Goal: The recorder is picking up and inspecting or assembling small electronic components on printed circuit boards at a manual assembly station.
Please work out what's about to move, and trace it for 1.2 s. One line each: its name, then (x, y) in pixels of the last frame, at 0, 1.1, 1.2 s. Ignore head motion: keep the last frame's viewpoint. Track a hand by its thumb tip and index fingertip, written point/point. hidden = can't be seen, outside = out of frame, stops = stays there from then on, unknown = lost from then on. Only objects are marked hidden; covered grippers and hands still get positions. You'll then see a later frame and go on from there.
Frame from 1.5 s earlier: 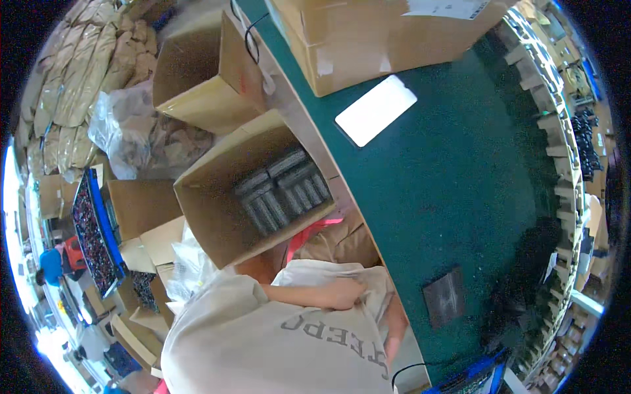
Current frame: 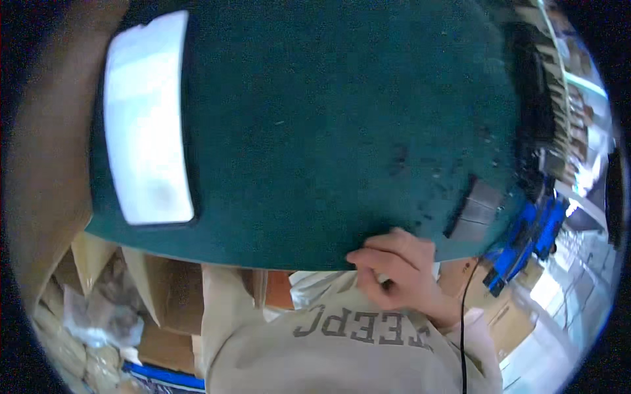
left hand: (188, 194)/(207, 170) (202, 192)/(211, 174) (197, 192)/(205, 175)
right hand: (362, 264)/(351, 255) (349, 248)/(346, 244) (348, 247)/(345, 243)

